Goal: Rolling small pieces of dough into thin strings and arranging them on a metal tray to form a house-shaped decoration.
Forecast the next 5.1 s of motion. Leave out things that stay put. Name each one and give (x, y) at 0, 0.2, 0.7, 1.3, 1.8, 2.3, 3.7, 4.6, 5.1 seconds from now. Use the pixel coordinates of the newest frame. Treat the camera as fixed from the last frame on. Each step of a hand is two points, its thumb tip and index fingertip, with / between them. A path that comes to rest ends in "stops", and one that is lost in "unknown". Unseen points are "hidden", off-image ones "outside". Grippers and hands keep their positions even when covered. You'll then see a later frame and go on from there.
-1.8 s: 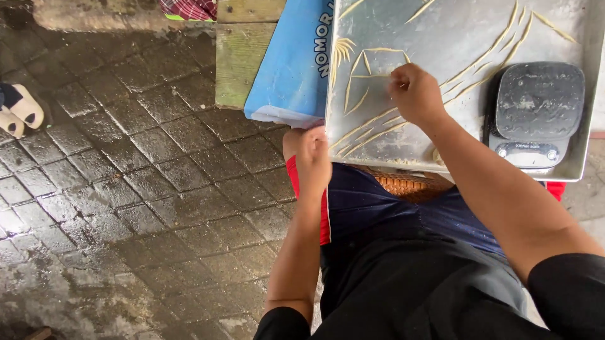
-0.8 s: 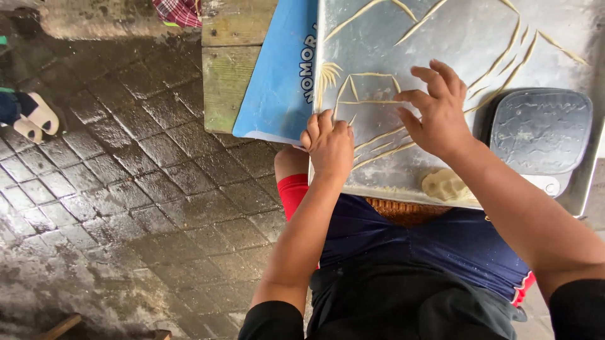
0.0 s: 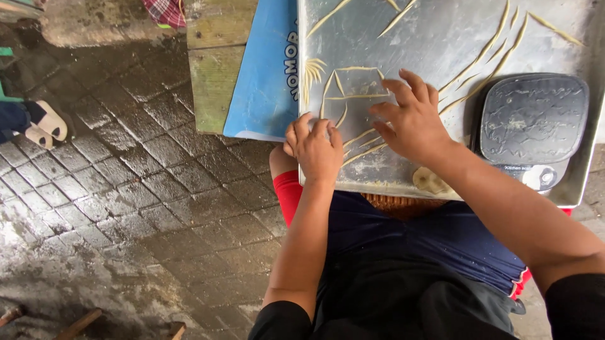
left hand: (330, 129)/(329, 124) (318, 145)/(325, 134) (328, 147)/(333, 133) (343, 115)/(337, 113) (339, 114)/(341, 109) (318, 139)/(320, 131) (334, 146)/(337, 126) (334, 150)/(334, 134) (328, 150)/(328, 133)
right hand: (375, 122)/(374, 112) (360, 109)/(354, 111) (342, 102)/(346, 111) (372, 110)/(368, 99) (375, 116)/(372, 101) (352, 105)/(347, 103) (345, 106)/(336, 110) (345, 100)/(337, 105) (357, 95)/(344, 101)

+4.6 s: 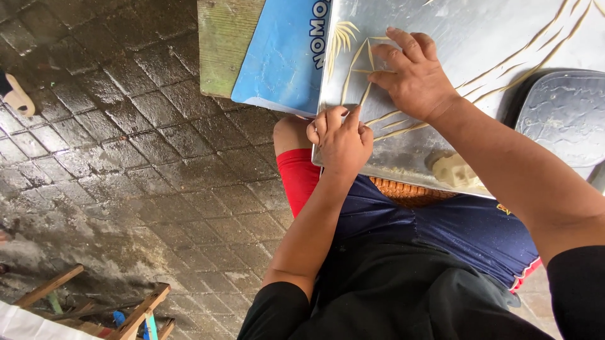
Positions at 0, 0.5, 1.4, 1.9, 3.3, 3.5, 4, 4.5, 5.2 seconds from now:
large lump of dough: (457, 171) (457, 171) (457, 171) (457, 171) (457, 171) (457, 171) (459, 167) (462, 165) (469, 175)
left hand: (358, 128)/(360, 111) (351, 128)/(353, 110) (352, 128)/(356, 109) (354, 130)/(360, 115) (327, 131)/(334, 113) (334, 127)/(336, 109) (442, 191)/(445, 164) (449, 186)/(453, 159) (458, 183)/(464, 159)
right hand: (376, 74)/(368, 78) (392, 70)/(377, 75) (382, 73)/(370, 79) (386, 68)/(375, 73) (384, 90)/(375, 98) (409, 86)/(395, 85) (475, 173)/(473, 158) (484, 162)/(479, 155) (509, 160)/(505, 151)

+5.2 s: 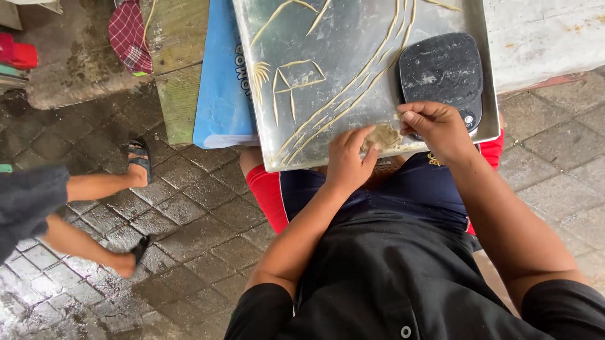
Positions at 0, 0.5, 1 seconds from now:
small pinch of dough: (405, 115) (382, 135) (378, 136)
right hand: (404, 115)/(400, 110) (383, 140)/(382, 130) (381, 140)/(378, 135)

